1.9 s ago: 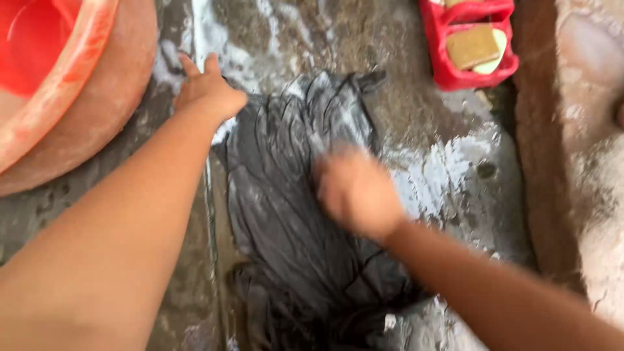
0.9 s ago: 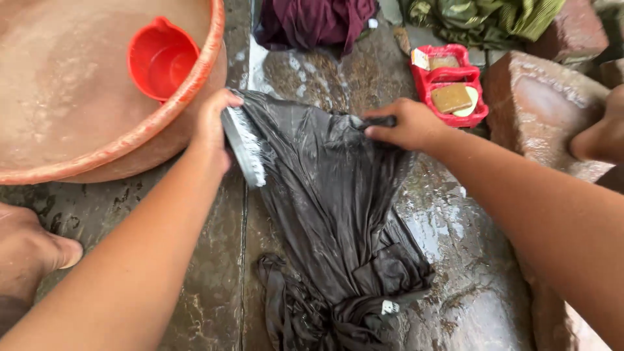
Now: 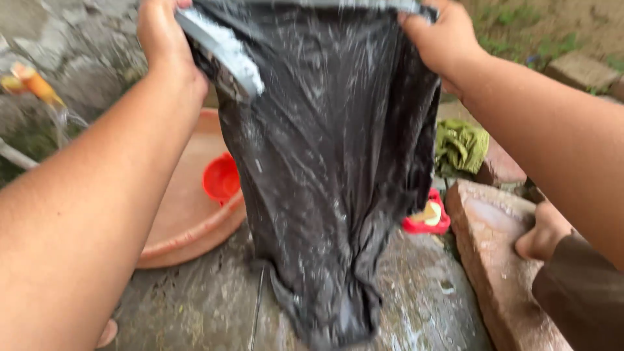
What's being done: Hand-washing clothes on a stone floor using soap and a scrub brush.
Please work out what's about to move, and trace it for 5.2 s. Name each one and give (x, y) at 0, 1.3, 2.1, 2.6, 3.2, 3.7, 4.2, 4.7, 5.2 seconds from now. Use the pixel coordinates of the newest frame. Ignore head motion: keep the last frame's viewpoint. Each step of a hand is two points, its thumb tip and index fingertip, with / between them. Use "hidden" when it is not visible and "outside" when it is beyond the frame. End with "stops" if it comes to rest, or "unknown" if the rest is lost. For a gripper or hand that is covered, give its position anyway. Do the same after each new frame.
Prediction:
black printed T-shirt: (327, 156) (324, 218) (324, 218) (324, 218) (330, 209) (337, 214) (329, 221) (327, 215) (335, 208)
grey oval scrub brush: (220, 54) (322, 244) (328, 218) (328, 218) (342, 248) (314, 206) (295, 196) (291, 219) (302, 217)
left hand: (179, 1)/(183, 11) (315, 275)/(318, 260) (242, 175)/(254, 180) (312, 192)/(316, 193) (344, 264)/(357, 244) (316, 224)/(317, 210) (299, 213)/(295, 206) (297, 236)/(304, 221) (308, 227)/(306, 217)
right hand: (401, 19)/(405, 18) (341, 244)/(338, 245) (356, 217)/(350, 218) (333, 234)/(325, 239) (348, 290)/(346, 283) (355, 306)/(349, 305) (356, 308)/(352, 307) (320, 286)/(315, 283) (334, 279)/(327, 273)

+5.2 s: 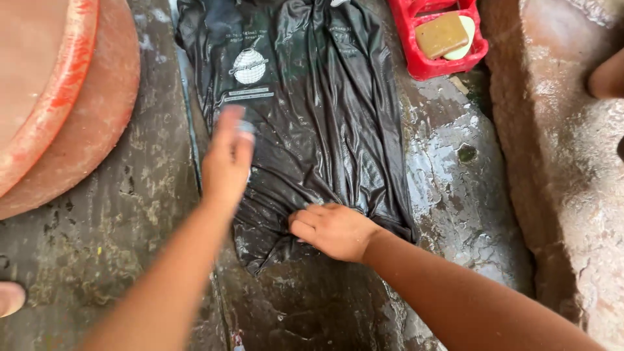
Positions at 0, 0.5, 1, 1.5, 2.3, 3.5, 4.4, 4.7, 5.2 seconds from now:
black printed T-shirt: (302, 117) (296, 135) (305, 120) (309, 162) (304, 159) (292, 136) (304, 151) (320, 152) (304, 135)
grey oval scrub brush: (237, 146) (212, 113) (299, 145) (257, 163) (283, 208) (374, 267) (315, 259) (254, 112) (253, 133)
left hand: (256, 150)/(249, 127) (246, 140)/(243, 113) (285, 126)/(277, 104) (264, 145)/(253, 118) (303, 211)/(315, 187) (382, 219)/(396, 189) (327, 231)/(337, 215) (274, 122)/(284, 104) (271, 118)/(265, 86)
right hand: (310, 240)/(298, 232) (315, 293)/(334, 287) (317, 284)/(331, 281) (297, 262)/(297, 208) (313, 298)/(299, 267) outside/(290, 348) outside/(301, 333) (368, 269)/(324, 222) (285, 235)/(270, 221)

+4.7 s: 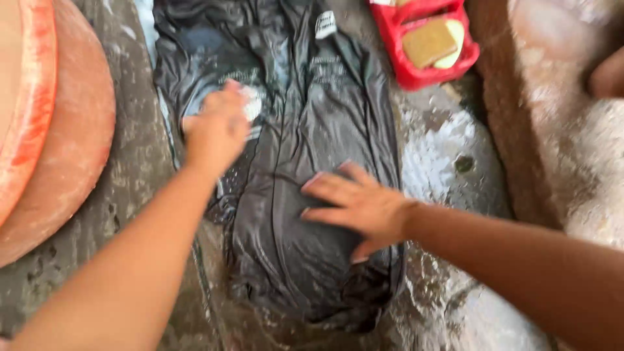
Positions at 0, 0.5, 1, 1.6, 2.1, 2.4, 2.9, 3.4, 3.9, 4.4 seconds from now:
black printed T-shirt: (293, 151) (279, 135) (289, 162) (297, 190) (294, 183) (296, 171) (281, 174) (275, 183) (283, 179) (286, 175)
grey oval scrub brush: (222, 115) (225, 138) (266, 199) (240, 185) (218, 135) (185, 120) (180, 111) (276, 129) (224, 182) (259, 127)
left hand: (249, 123)/(257, 104) (247, 120)/(239, 87) (280, 210)/(290, 174) (261, 180)/(239, 149) (247, 140)/(240, 113) (225, 134)/(217, 98) (218, 109)/(206, 80) (255, 108)/(238, 83) (219, 117)/(207, 96) (245, 100)/(228, 70)
right hand: (353, 266)/(306, 222) (270, 236)/(254, 224) (297, 308)/(293, 267) (296, 303)/(310, 297) (297, 323)/(311, 312) (291, 300)/(305, 288) (278, 266)/(270, 208) (286, 273)/(276, 213) (288, 272)/(277, 210) (291, 282)/(282, 221)

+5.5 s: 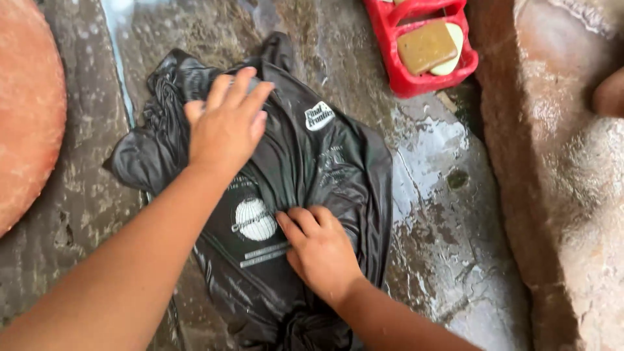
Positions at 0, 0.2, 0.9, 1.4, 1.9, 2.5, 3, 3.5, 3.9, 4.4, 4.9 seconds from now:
black printed T-shirt: (273, 195) (264, 213) (250, 210) (257, 220) (261, 214) (276, 208) (270, 212) (270, 212) (270, 212) (308, 211) (309, 219)
grey oval scrub brush: (234, 102) (185, 148) (314, 156) (286, 191) (197, 131) (186, 76) (167, 173) (363, 70) (364, 79) (363, 99) (363, 99)
left hand: (262, 121)/(267, 88) (222, 153)/(220, 122) (307, 135)/(310, 106) (251, 108)/(251, 81) (228, 149)/(229, 118) (188, 55)/(179, 30) (140, 151)/(149, 141) (359, 69)/(347, 46) (327, 83)/(321, 54) (240, 75)/(251, 76) (257, 100)/(262, 107)
right hand: (295, 254)/(283, 212) (290, 264)/(265, 242) (287, 272)/(296, 255) (291, 287)/(299, 269) (295, 285)/(307, 272) (291, 281)/(303, 271) (204, 202)/(216, 175) (376, 76)/(383, 54) (371, 96)/(395, 66) (269, 73)/(277, 81) (274, 106)/(291, 95)

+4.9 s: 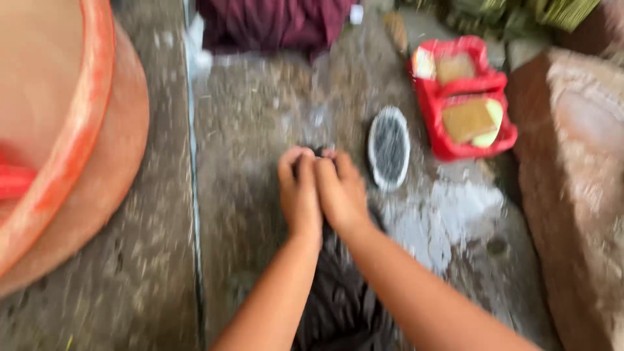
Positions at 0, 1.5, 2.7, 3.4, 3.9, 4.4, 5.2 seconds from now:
black printed T-shirt: (336, 268) (294, 233) (289, 173) (258, 203) outside hidden hidden
left hand: (303, 154)/(305, 159) (255, 158)/(259, 161) (271, 161)/(272, 159) (76, 299)/(188, 139) outside outside/(101, 286) unknown
right hand: (317, 159)/(331, 151) (283, 164)/(299, 158) (304, 146)/(305, 145) (338, 88)/(339, 25) unknown

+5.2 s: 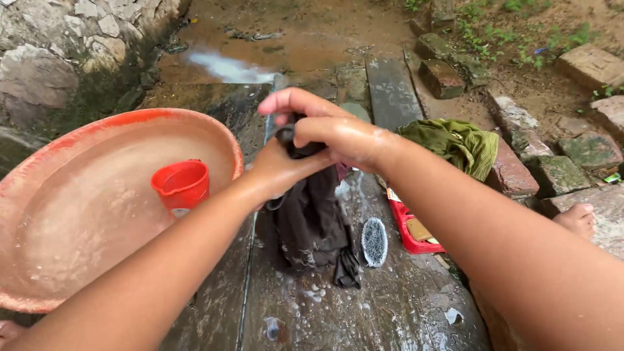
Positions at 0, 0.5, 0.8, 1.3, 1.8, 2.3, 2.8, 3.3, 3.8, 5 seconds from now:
black printed T-shirt: (310, 205) (297, 130) (309, 187) (300, 189) (299, 255) (303, 212) (318, 224) (318, 194) (320, 221) (332, 246)
left hand: (335, 157)/(323, 131) outside (317, 138)/(298, 119) (325, 142)/(316, 165) (319, 266)/(309, 252) (289, 190)/(301, 158) (304, 201)/(305, 177) (324, 161)/(322, 135) (344, 190)/(345, 171) (338, 218)/(342, 209)
right hand: (303, 140)/(271, 109) (285, 203)/(299, 165) (309, 251)/(319, 216) (281, 229)/(302, 207) (331, 271)/(339, 257) (304, 195)/(301, 176) (313, 209)/(317, 180) (306, 239)/(314, 216) (317, 273)/(344, 223) (326, 277)/(350, 233)

